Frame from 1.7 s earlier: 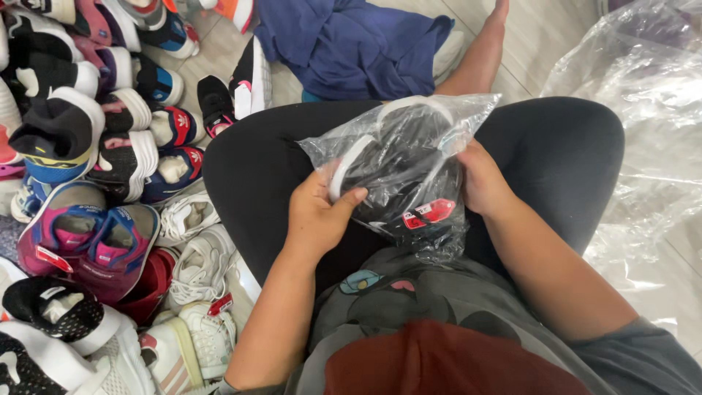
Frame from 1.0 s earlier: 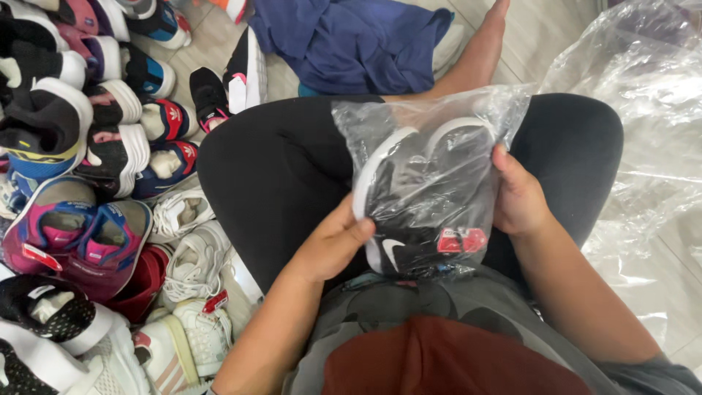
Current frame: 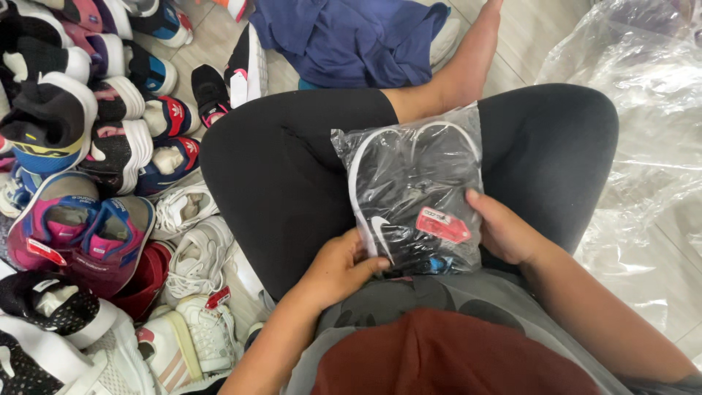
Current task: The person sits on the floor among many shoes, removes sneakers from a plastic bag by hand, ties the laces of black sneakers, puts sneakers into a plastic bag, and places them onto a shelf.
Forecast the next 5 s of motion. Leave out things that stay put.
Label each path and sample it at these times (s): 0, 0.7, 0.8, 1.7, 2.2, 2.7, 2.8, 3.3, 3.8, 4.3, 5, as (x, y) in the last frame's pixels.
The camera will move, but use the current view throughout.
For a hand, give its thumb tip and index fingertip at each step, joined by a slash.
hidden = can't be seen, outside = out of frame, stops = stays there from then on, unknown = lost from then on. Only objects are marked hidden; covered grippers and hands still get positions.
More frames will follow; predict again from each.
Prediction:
black Nike sneakers in clear bag: (415, 197) (388, 62) (389, 50) (409, 89) (418, 94) (414, 89) (416, 90) (424, 85) (447, 93) (443, 92) (451, 89)
left hand: (393, 273)/(383, 241) (417, 126)/(379, 80) (394, 110)/(370, 85) (418, 176)/(474, 155) (485, 214)/(485, 163) (491, 167)/(486, 144) (486, 162)/(487, 153) (501, 135)/(507, 145) (487, 178)/(510, 171) (492, 144)/(484, 152) (481, 163)/(473, 174)
right hand: (470, 203)/(443, 207) (427, 118)/(437, 80) (459, 118)/(456, 89) (496, 157)/(484, 151) (492, 192)/(491, 181) (500, 161)/(500, 160) (502, 167)/(506, 158) (505, 156)/(512, 159) (497, 185)/(500, 192) (513, 145)/(516, 145) (460, 165)/(474, 140)

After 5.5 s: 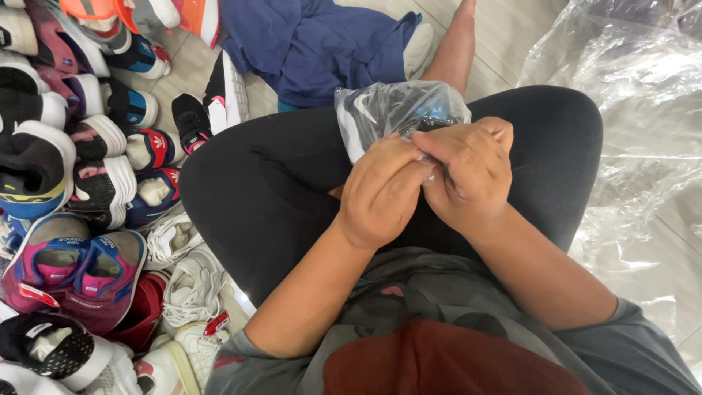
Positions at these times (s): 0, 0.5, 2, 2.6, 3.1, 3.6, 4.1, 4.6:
black Nike sneakers in clear bag: (400, 112) (409, 101) (415, 123) (428, 133) (411, 163) (423, 180) (336, 170) (228, 21)
navy blue cloth: (316, 46) (316, 46) (316, 46) (316, 46) (316, 46) (316, 46) (316, 46) (338, 11)
left hand: (421, 168)/(433, 165) (460, 145)/(466, 136) (448, 179)/(447, 183) (464, 219)/(459, 221) (401, 190)/(384, 172) (392, 199)/(378, 183) (309, 192)/(299, 181) (225, 31)/(221, 29)
right hand: (425, 151)/(417, 142) (463, 131)/(461, 130) (459, 187)/(463, 171) (523, 133)/(517, 151) (499, 205)/(505, 201) (500, 157)/(478, 154) (452, 65)/(439, 83) outside

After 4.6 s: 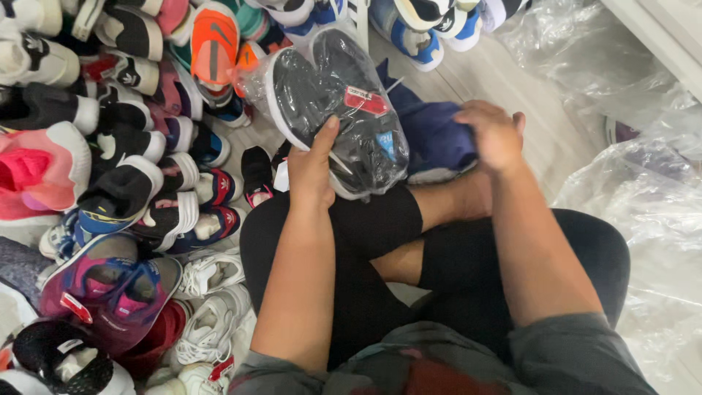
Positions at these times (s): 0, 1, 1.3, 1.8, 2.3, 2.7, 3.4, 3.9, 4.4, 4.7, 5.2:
black Nike sneakers in clear bag: (335, 115) (392, 128) (435, 104) (388, 140) (320, 109) (518, 219) (597, 190) hidden hidden hidden hidden
navy blue cloth: (433, 134) (468, 172) (467, 185) (439, 129) (494, 162) stops
left hand: (334, 125)/(323, 116) (374, 132)/(373, 130) (374, 140)/(359, 107) (383, 176)/(381, 135) (363, 183)/(314, 119) (475, 276)/(498, 208) (367, 152)/(386, 146) (366, 163)/(373, 168) (374, 169)/(374, 173) (369, 168)/(370, 171) (435, 190)/(435, 176)
right hand: (496, 125)/(465, 119) (498, 139)/(495, 124) (437, 193)/(461, 155) (420, 77)/(414, 52) (471, 134)/(487, 109) (526, 242)/(532, 209) (673, 223)/(660, 211) unknown

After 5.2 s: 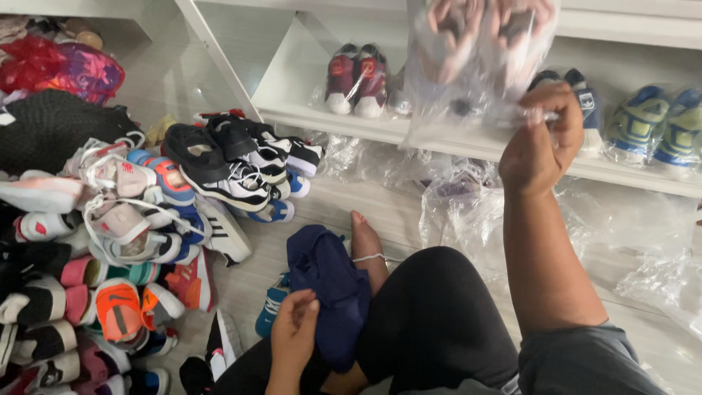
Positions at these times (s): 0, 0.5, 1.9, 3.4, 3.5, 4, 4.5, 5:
pale pink sneakers in clear bag: (480, 55) (376, 295) (340, 379) (327, 381) (325, 385) (349, 360) (350, 363) (357, 350)
left hand: (315, 309)/(312, 299) (377, 326)/(352, 285) (381, 338)/(357, 306) (341, 336)/(334, 337) (349, 349)/(341, 347) (351, 331)/(348, 334) (339, 328)/(336, 343) (365, 360)/(358, 378)
right hand: (534, 124)/(531, 121) (424, 257)/(420, 262) (352, 318)/(350, 317) (346, 360)/(340, 360) (346, 367)/(346, 350) (357, 327)/(355, 311) (353, 324)/(352, 322) (354, 317)/(353, 315)

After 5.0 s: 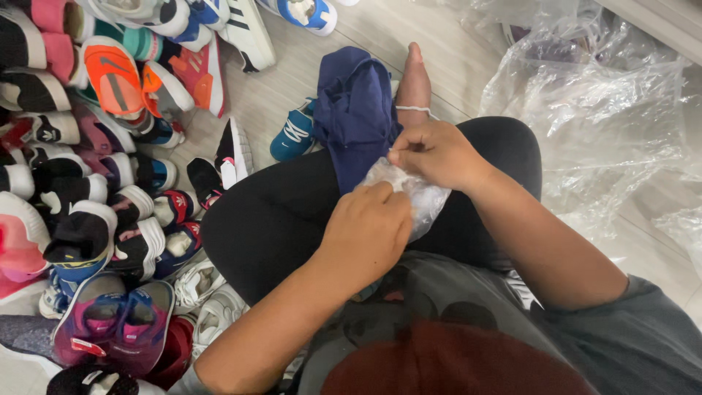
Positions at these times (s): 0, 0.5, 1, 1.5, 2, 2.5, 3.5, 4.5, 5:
pale pink sneakers in clear bag: (408, 200) (396, 217) (408, 225) (381, 226) (386, 223) (402, 222) (403, 209) (385, 168) outside
left hand: (408, 212)/(394, 227) (401, 207)/(395, 192) (410, 214)/(404, 208) (400, 192)/(392, 186) (394, 192)/(390, 185) (384, 194)/(391, 194) (399, 269)/(371, 184) (331, 193)/(327, 164) (428, 220)/(412, 137)
right hand: (393, 167)/(392, 165) (402, 203)/(404, 196) (403, 204)/(393, 185) (402, 204)/(399, 201) (390, 203)/(394, 176) (397, 184)/(397, 183) (424, 167)/(420, 173) (513, 115)/(450, 111) (608, 97)/(653, 8)

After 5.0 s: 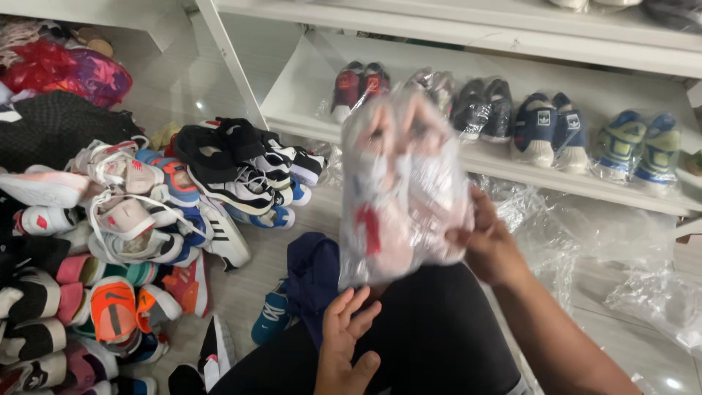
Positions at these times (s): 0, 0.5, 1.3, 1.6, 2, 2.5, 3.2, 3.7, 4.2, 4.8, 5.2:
navy blue cloth: (313, 280) (313, 280) (313, 280) (313, 280) (313, 280) (310, 289) (293, 286) (301, 282) stops
pale pink sneakers in clear bag: (404, 187) outside hidden hidden hidden hidden hidden hidden hidden hidden hidden
pair of all-black sneakers: (217, 148) (217, 148) (217, 148) (217, 148) (221, 153) (320, 203) (328, 215) (344, 222) stops
empty clear plastic bag: hidden hidden hidden hidden hidden hidden (479, 233) (479, 233) (467, 224) (411, 314) hidden
left hand: (374, 358)/(352, 296) (347, 327)/(342, 319) (280, 322)/(269, 318) (284, 320)/(279, 316) (286, 318)/(282, 316) (334, 321)/(296, 281) (296, 295)/(258, 292) (309, 313)/(270, 298) (327, 348)/(331, 321) (347, 333)/(341, 318) (344, 336)/(341, 327)
right hand: (453, 241)/(455, 192) (525, 3)/(556, 3) (262, 239)/(260, 232) (214, 193)/(199, 154) (220, 212)/(216, 183) (339, 256)/(341, 228) (337, 263)/(327, 228) (489, 284)/(475, 256) (484, 281)/(476, 270) (459, 300)/(463, 278) unknown

